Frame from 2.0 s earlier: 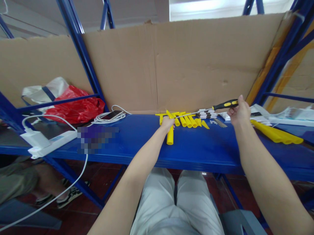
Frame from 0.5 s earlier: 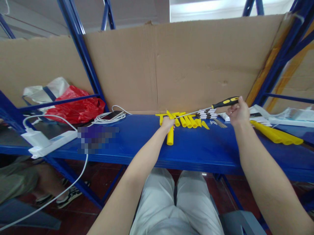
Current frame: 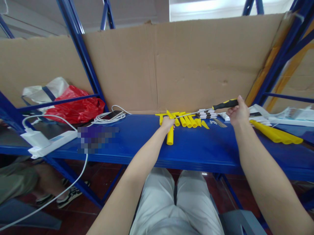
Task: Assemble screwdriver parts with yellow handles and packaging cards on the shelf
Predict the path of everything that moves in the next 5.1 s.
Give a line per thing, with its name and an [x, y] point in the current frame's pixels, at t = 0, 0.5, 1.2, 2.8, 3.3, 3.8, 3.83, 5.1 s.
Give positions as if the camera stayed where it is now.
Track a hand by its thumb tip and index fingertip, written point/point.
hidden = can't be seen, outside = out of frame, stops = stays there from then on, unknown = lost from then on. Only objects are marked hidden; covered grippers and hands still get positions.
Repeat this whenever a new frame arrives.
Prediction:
black and yellow screwdriver: hidden [214, 106] [213, 107] hidden [217, 108] [217, 113] [217, 114] [188, 128]

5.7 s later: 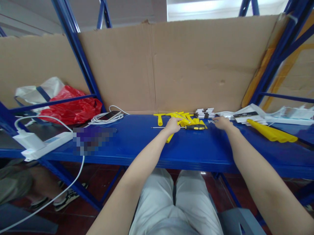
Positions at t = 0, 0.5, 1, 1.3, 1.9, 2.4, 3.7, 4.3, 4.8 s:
yellow T-shaped plastic handle: [174, 129] [175, 128] [175, 129] [175, 129] [184, 124] [184, 124] [184, 122] [178, 126] [180, 126]
left hand: [178, 126]/[182, 119] [178, 126]/[184, 120] [179, 127]/[185, 120] [179, 127]/[185, 120] [183, 126]/[189, 121] [183, 126]/[189, 121] [182, 126]/[192, 119] [182, 122]/[179, 111] [185, 122]/[182, 111]

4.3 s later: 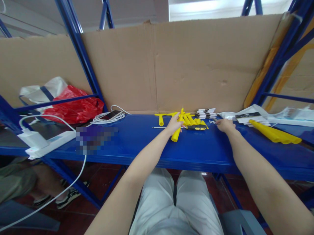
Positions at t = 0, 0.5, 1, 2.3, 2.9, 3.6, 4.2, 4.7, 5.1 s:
black and yellow screwdriver: [187, 128] [187, 128] [187, 128] [187, 128] [188, 127] [190, 124] [210, 112] [217, 113] [227, 110]
left hand: [183, 123]/[180, 111] [186, 122]/[183, 111] [189, 125]/[188, 114] [190, 125]/[190, 113] [184, 119]/[180, 110] [181, 118]/[176, 111] stops
right hand: [216, 125]/[214, 124] [216, 125]/[215, 126] [199, 116]/[198, 117] [190, 114]/[192, 113] [193, 122]/[196, 122] [199, 125]/[201, 121] [224, 99]/[225, 106] [228, 103]/[231, 105] [244, 104]/[248, 105]

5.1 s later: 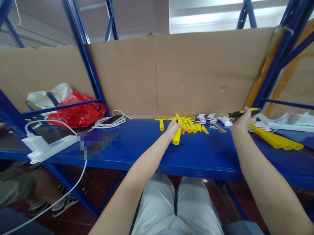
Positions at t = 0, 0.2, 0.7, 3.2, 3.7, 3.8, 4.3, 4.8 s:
black and yellow screwdriver: [226, 116] [225, 115] [225, 114] [225, 113] [223, 112] [222, 112] [221, 111] [220, 111]

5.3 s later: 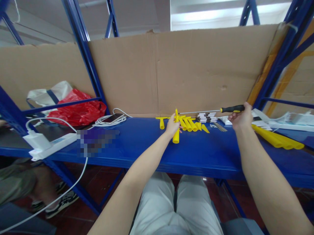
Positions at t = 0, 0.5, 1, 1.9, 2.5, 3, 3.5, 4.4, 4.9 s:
black and yellow screwdriver: [220, 110] [214, 110] [215, 110] [216, 109] [215, 109] [215, 109] [214, 109] [214, 109] hidden
right hand: [247, 104]/[239, 108] [242, 106]/[231, 107] unknown

